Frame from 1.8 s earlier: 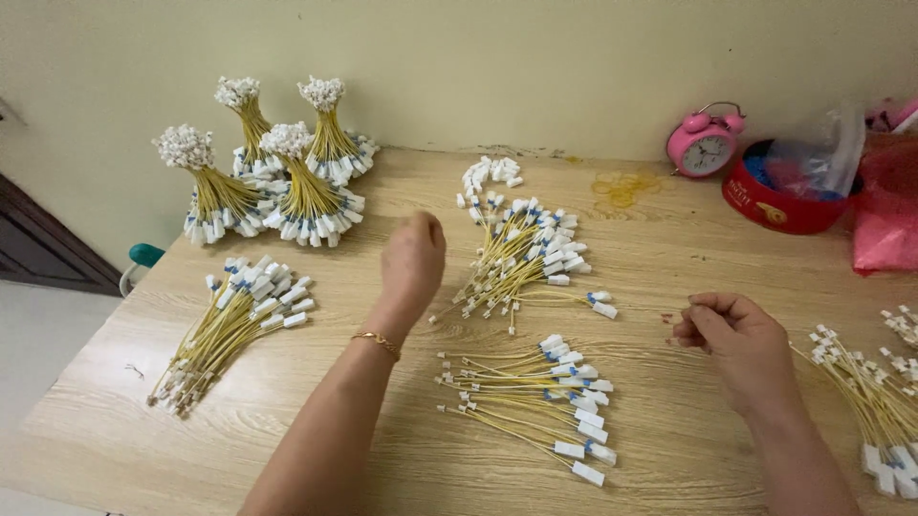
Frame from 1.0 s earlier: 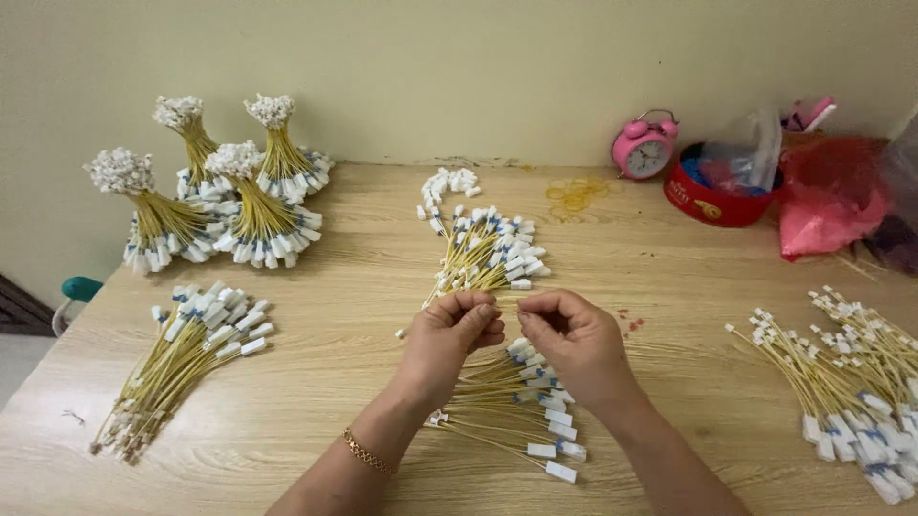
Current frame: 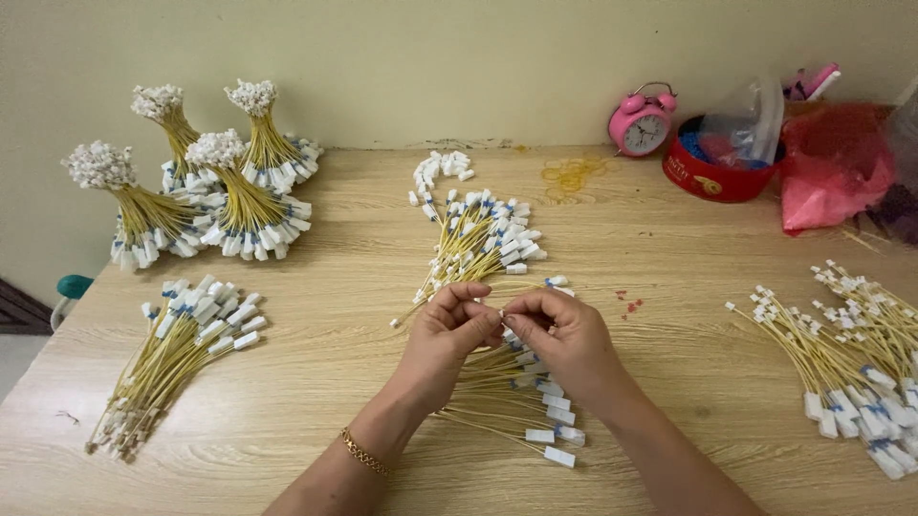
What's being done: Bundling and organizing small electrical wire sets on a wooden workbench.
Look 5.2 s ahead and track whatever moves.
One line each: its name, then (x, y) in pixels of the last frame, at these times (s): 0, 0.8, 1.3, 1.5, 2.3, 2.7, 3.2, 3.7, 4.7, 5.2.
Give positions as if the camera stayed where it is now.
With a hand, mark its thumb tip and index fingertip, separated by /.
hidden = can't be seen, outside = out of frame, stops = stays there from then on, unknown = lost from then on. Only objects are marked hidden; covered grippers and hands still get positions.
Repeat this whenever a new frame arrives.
yellow wire with white connectors: (502, 347) (495, 345) (473, 352) (473, 352) hidden hidden hidden hidden hidden hidden
yellow wire with white connectors: hidden hidden hidden hidden (460, 251) (493, 287) (488, 333) (498, 352) stops
left hand: (492, 315)/(487, 292) (488, 319)/(487, 295) (430, 326)/(431, 324) (425, 289)/(419, 282) (425, 252)/(422, 256) (451, 279)/(455, 275) (469, 305)/(467, 306) (479, 309)/(483, 298) stops
right hand: (511, 321)/(507, 314) (506, 321)/(501, 319) (627, 317)/(632, 309) (620, 317)/(629, 317) (632, 312)/(644, 312) (587, 302)/(580, 299) (503, 319)/(497, 312) (497, 322)/(496, 311) (501, 326)/(500, 321) (499, 323)/(494, 316)

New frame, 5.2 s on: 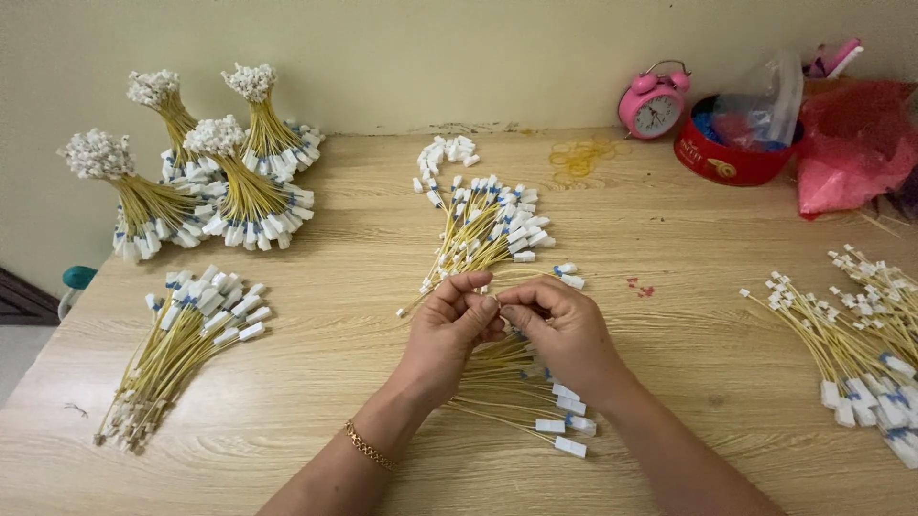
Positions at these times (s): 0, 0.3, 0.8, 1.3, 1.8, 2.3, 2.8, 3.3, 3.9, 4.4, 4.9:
yellow wire with white connectors: (508, 341) (507, 342) (507, 341) (498, 323) (494, 345) (494, 345) (494, 345) (494, 345) (494, 345) hidden hidden
yellow wire with white connectors: hidden hidden hidden hidden hidden (456, 253) (453, 244) (449, 242) (445, 244) (493, 275) (507, 315)
left hand: (487, 300)/(489, 280) (488, 299)/(490, 279) (489, 303)/(489, 278) (480, 313)/(482, 288) (426, 289)/(422, 285) (427, 276)/(416, 277) (425, 259)/(416, 264) (409, 266)/(409, 257) (404, 261)/(398, 258) (465, 258)/(475, 275) (489, 281)/(502, 299)
right hand: (506, 311)/(500, 304) (503, 312)/(498, 303) (512, 310)/(501, 303) (520, 306)/(510, 300) (631, 294)/(636, 288) (631, 287)/(642, 284) (624, 280)/(619, 267) (594, 278)/(586, 274) (563, 293)/(554, 288) (507, 299)/(511, 286) (506, 300)/(500, 288)

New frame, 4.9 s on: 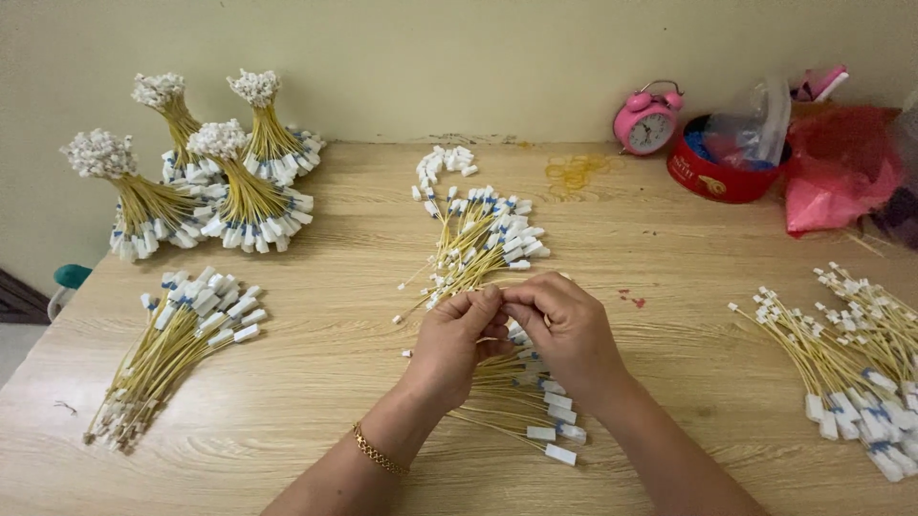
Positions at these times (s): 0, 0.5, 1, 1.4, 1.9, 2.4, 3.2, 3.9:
yellow wire with white connectors: (505, 324) (504, 328) (497, 336) (483, 329) (467, 346) (467, 346) hidden hidden
yellow wire with white connectors: hidden hidden hidden hidden (451, 278) (453, 252) (491, 288) (506, 331)
left hand: (488, 290)/(501, 308) (486, 290)/(498, 311) (486, 307)/(494, 327) (436, 322)/(428, 319) (412, 289)/(404, 282) (408, 256)/(410, 244) (457, 271)/(466, 265) (496, 302)/(493, 278)
right hand: (505, 309)/(499, 297) (503, 309)/(498, 297) (501, 322)/(493, 315) (613, 277)/(605, 269) (616, 297)/(625, 295) (617, 279)/(626, 279) (527, 303)/(520, 295) (511, 310)/(509, 301)

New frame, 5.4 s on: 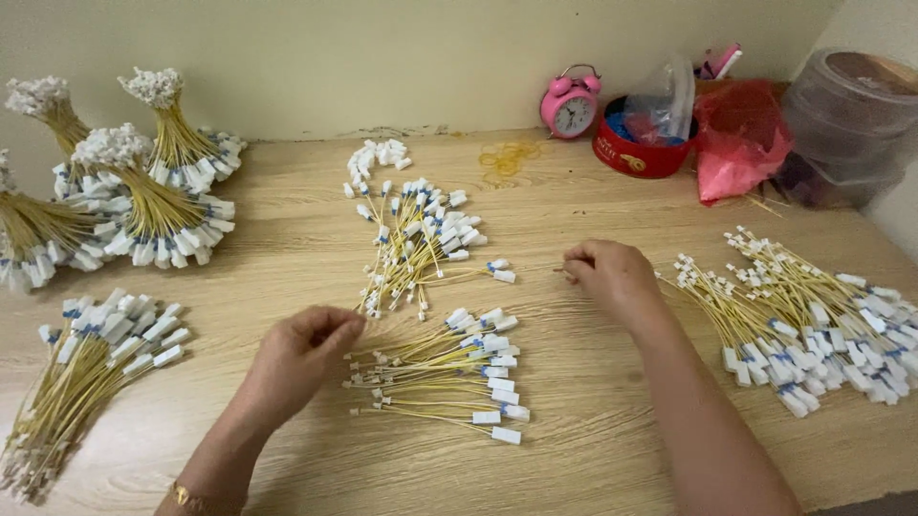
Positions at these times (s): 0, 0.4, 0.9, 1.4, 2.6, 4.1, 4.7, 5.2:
yellow wire with white connectors: hidden hidden (402, 283) (391, 258) (438, 332) (440, 341) (437, 331) (433, 341)
left hand: (355, 332)/(361, 329) (361, 286)/(356, 276) (382, 323)/(356, 314) (343, 278)/(334, 278) (406, 302)/(409, 284) (411, 306)/(412, 281) (410, 324)/(418, 301) (338, 316)/(332, 306)
right hand: (570, 263)/(570, 258) (549, 271)/(555, 271) (552, 255)/(557, 253) (510, 276)/(502, 265) (425, 317)/(418, 302) (428, 323)/(424, 312) (440, 315)/(434, 309) (555, 277)/(563, 275)

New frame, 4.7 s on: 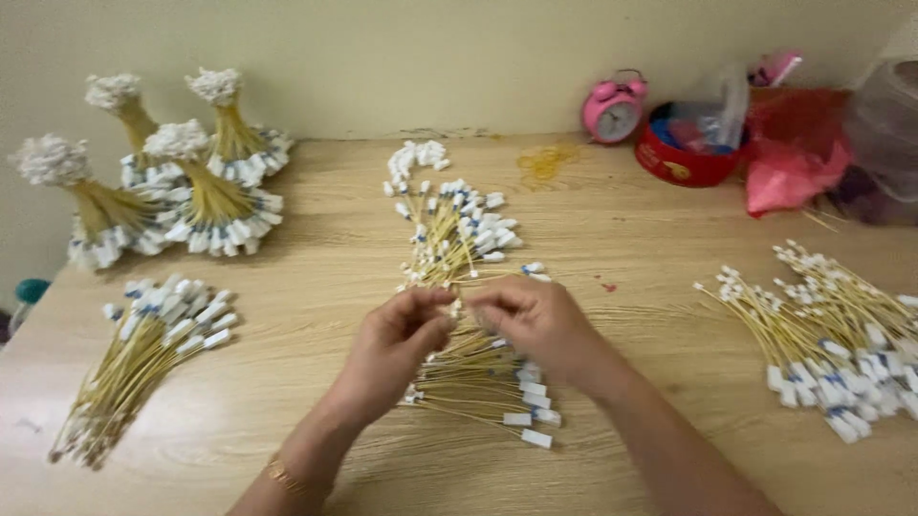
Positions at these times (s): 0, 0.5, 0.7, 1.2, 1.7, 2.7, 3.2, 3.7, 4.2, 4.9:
yellow wire with white connectors: hidden hidden hidden (393, 272) (396, 274) (418, 283) (470, 326) (470, 333) (466, 338) (471, 341)
left hand: (445, 320)/(453, 299) (372, 310)/(366, 300) (396, 310)/(377, 303) (368, 296)/(359, 302) (369, 312)/(362, 312) (375, 267)/(383, 269) (445, 290)/(459, 296) (449, 293)/(452, 283) (447, 294)/(452, 282) (455, 297)/(455, 287)
right hand: (476, 313)/(470, 307) (586, 283)/(593, 281) (593, 281)/(600, 280) (578, 269)/(579, 266) (562, 271)/(558, 268) (517, 300)/(507, 291) (465, 315)/(461, 303) (465, 314)/(464, 308) (461, 314)/(459, 306) (465, 321)/(467, 307)

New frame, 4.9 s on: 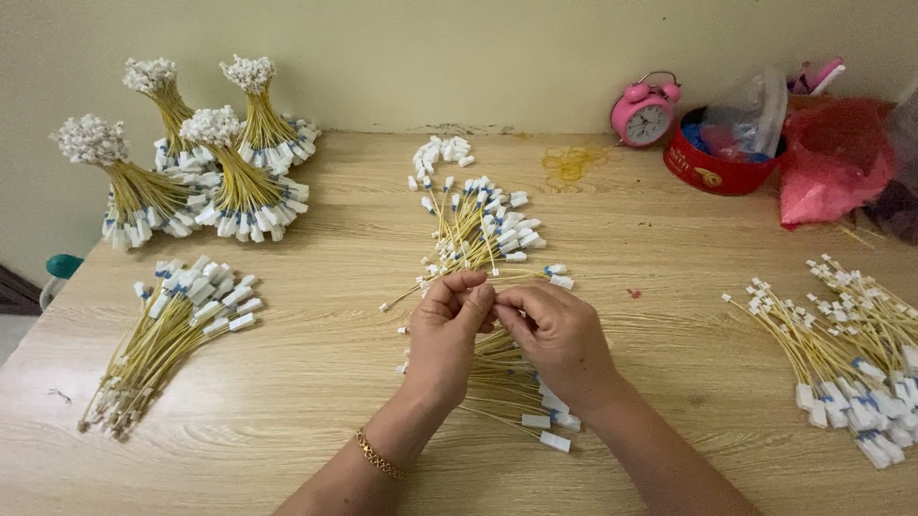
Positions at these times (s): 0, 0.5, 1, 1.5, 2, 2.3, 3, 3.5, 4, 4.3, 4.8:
yellow wire with white connectors: (495, 335) (492, 334) (476, 331) (495, 328) (495, 328) (495, 328) hidden hidden hidden hidden hidden
yellow wire with white connectors: hidden hidden hidden (517, 268) (513, 260) (500, 260) (500, 278) (517, 277) (519, 288) (524, 282) (524, 282)
left hand: (486, 289)/(486, 280) (480, 284)/(482, 272) (470, 297)/(476, 288) (518, 281)/(491, 265) (483, 244)/(478, 242) (451, 247)/(446, 244) (465, 293)/(477, 283) (474, 301)/(476, 281) (483, 308)/(484, 284) stops
right hand: (496, 313)/(499, 299) (498, 312)/(492, 297) (488, 316)/(478, 308) (656, 290)/(656, 281) (645, 292)/(637, 291) (617, 295)/(625, 297) (531, 288)/(528, 276) (505, 308)/(495, 297) (498, 317)/(493, 303) (494, 315)/(489, 305) (496, 317)/(495, 312)

